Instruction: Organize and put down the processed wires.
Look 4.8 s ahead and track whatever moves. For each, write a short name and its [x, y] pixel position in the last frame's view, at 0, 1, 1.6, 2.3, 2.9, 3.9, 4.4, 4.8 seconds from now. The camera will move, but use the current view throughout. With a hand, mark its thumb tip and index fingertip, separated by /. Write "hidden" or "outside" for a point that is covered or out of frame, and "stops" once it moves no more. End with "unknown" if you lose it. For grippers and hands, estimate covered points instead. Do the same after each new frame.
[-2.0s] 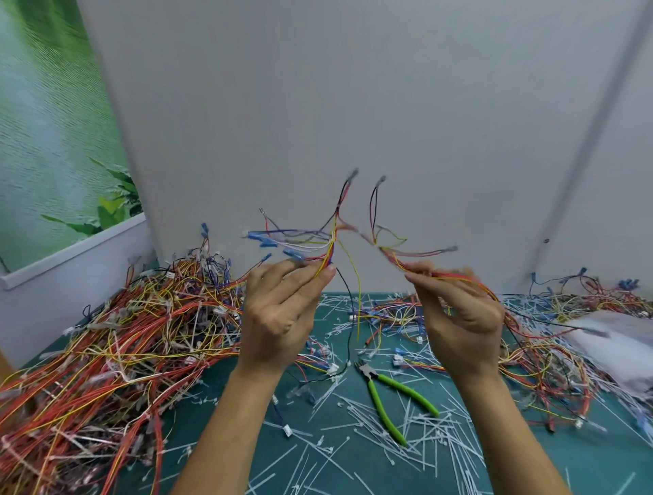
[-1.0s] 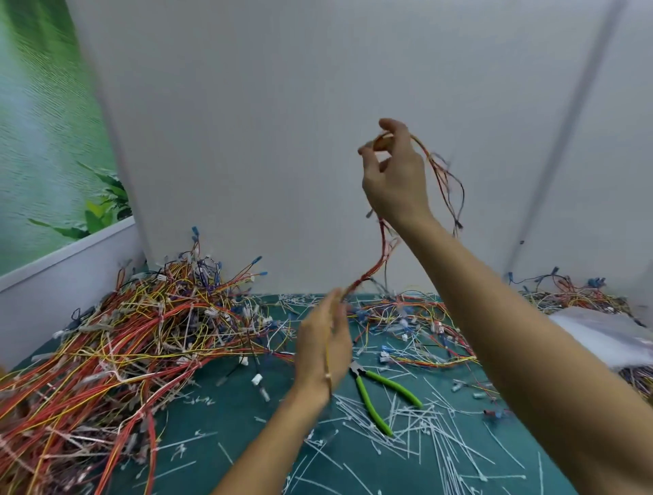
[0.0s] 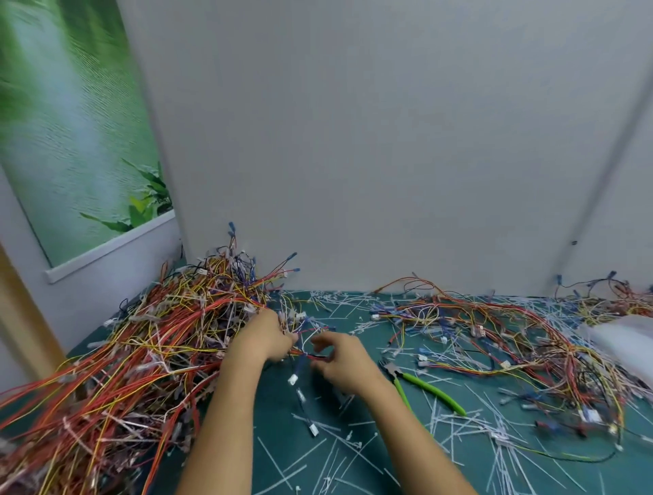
multicolored wire harness: [293, 352] [297, 338] [303, 315] [313, 302] [324, 288] [368, 257] [390, 273] [414, 290]
left hand: [295, 334]/[277, 349] [291, 329]/[292, 343] [308, 285]/[309, 279] [301, 285]/[299, 260] [250, 262]/[238, 250] [319, 277]/[331, 256] [347, 272]/[371, 241] [366, 309]/[359, 237]
right hand: [311, 362]/[310, 343] [318, 340]/[321, 334] [319, 324]/[327, 307] [328, 302]/[344, 283] [393, 263]/[402, 268] [449, 265]/[455, 265] [396, 264]/[381, 263] [423, 263]/[427, 264]

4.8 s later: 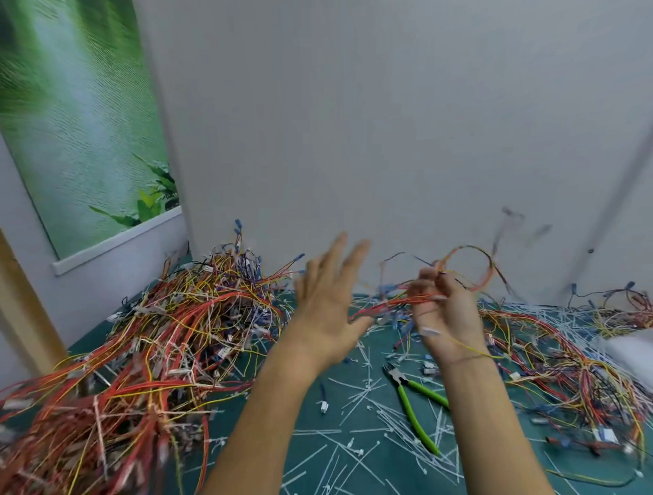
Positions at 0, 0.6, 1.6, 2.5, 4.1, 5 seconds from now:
multicolored wire harness: [423, 296] [459, 307] [422, 276] [406, 264] [415, 240] [389, 329]
left hand: [373, 314]/[368, 240] [288, 303]/[248, 330] [333, 264]/[345, 272] [308, 264]/[313, 250] [315, 259]/[318, 271] [338, 257]/[338, 264]
right hand: [434, 268]/[437, 269] [462, 303]/[483, 299] [420, 271]/[410, 274] [453, 263]/[450, 259] [467, 253]/[445, 241] [403, 262]/[401, 249]

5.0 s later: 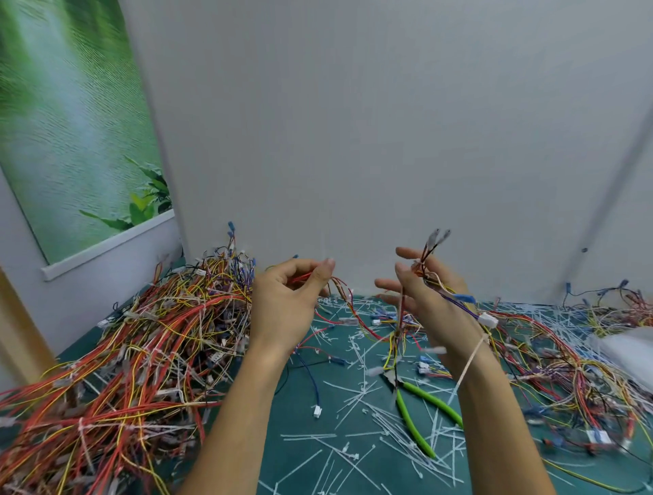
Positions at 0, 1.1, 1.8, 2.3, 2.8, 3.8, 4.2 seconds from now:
multicolored wire harness: [383, 332] [393, 337] [379, 362] [425, 343] [394, 358] [389, 370] [370, 293]
left hand: [331, 259]/[331, 266] [278, 247]/[292, 240] [303, 256]/[310, 239] [285, 252]/[293, 260] [326, 250]/[341, 240] [324, 260]/[342, 273] [255, 237]/[269, 240]
right hand: [397, 263]/[394, 251] [418, 262]/[385, 269] [369, 278]/[329, 292] [410, 265]/[394, 258] [362, 293]/[341, 296] [396, 268]/[370, 294] [430, 264]/[422, 271]

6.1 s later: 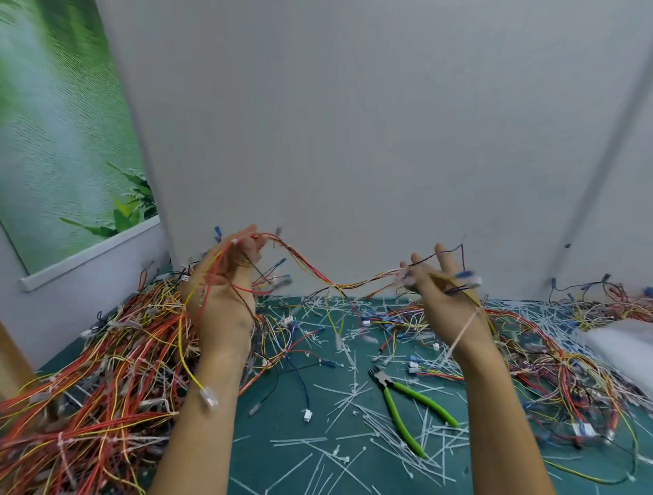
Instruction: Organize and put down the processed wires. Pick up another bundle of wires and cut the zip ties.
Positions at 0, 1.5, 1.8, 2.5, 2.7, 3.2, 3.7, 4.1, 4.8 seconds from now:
multicolored wire harness: [337, 286] [338, 226] [331, 249] [274, 382] [277, 385] [269, 410] [262, 412] [268, 409] [277, 418]
green-handled wire cutters: [405, 405] [405, 405] [405, 405] [405, 405] [405, 405] [405, 405] [400, 407] [433, 394] [337, 316]
right hand: [410, 265]/[426, 244] [391, 264]/[394, 241] [374, 279]/[366, 251] [339, 339]/[350, 353] [347, 321]/[350, 322] [347, 475]/outside [376, 420]/[404, 394] [399, 376]/[420, 394] [322, 321]/[321, 309]

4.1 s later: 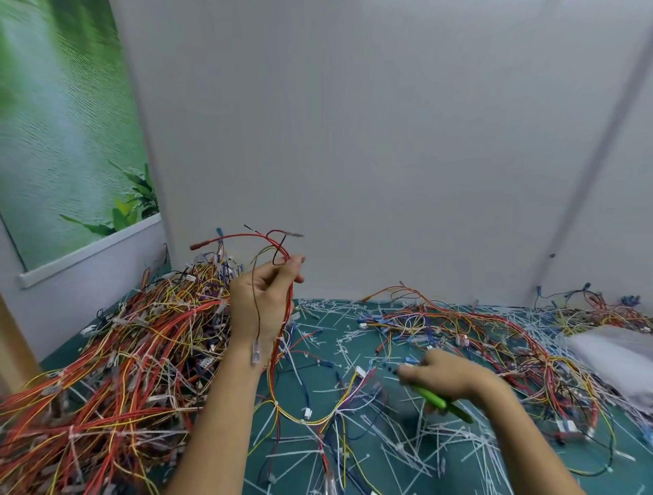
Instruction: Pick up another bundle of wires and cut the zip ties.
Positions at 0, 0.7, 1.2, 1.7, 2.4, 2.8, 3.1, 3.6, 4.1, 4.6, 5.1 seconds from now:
multicolored wire harness: [276, 403] [283, 413] [284, 415] [285, 414] [287, 406] [286, 404] [287, 404] [288, 403] [291, 404] [294, 402] [296, 401]
green-handled wire cutters: [428, 392] [342, 316] [340, 308] [345, 308] [352, 302] [351, 301] [342, 299] [342, 298] [341, 300] [350, 296] [346, 298]
left hand: [295, 256]/[305, 275] [294, 265]/[303, 283] [301, 264]/[307, 288] [303, 263]/[312, 284] [304, 258]/[315, 276] [303, 263]/[310, 266] [308, 261]/[312, 266] [311, 263]/[315, 271] [312, 265]/[315, 271] [321, 266]/[320, 261] [315, 263]/[312, 257]
right hand: [396, 375]/[416, 393] [328, 321]/[325, 309] [329, 313]/[327, 287] [337, 314]/[328, 297] [343, 303]/[332, 291] [337, 304]/[330, 288] [331, 304]/[322, 287] [329, 303]/[320, 293] [332, 302]/[329, 281] [338, 293]/[337, 320] [333, 295]/[330, 318]

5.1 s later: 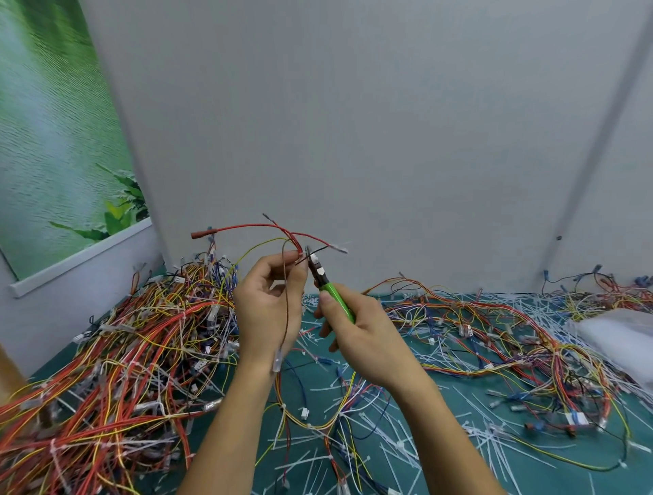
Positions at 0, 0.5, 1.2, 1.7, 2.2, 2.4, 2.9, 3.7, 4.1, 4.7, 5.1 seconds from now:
left hand: [301, 259]/[297, 253] [302, 259]/[302, 253] [307, 261]/[310, 253] [301, 259]/[303, 253] [307, 260]/[310, 255] [312, 264]/[314, 256] [314, 265]/[318, 260] [314, 268]/[320, 262] [315, 270]/[321, 261] [321, 266]/[321, 260] [313, 264]/[317, 263]
right hand: [320, 292]/[319, 316] [321, 288]/[316, 312] [324, 287]/[315, 308] [326, 286]/[309, 293] [321, 288]/[315, 307] [323, 288]/[316, 307] [325, 288]/[319, 309] [318, 297]/[322, 309] [319, 302]/[323, 312] [319, 302]/[321, 302] [318, 303]/[326, 315]

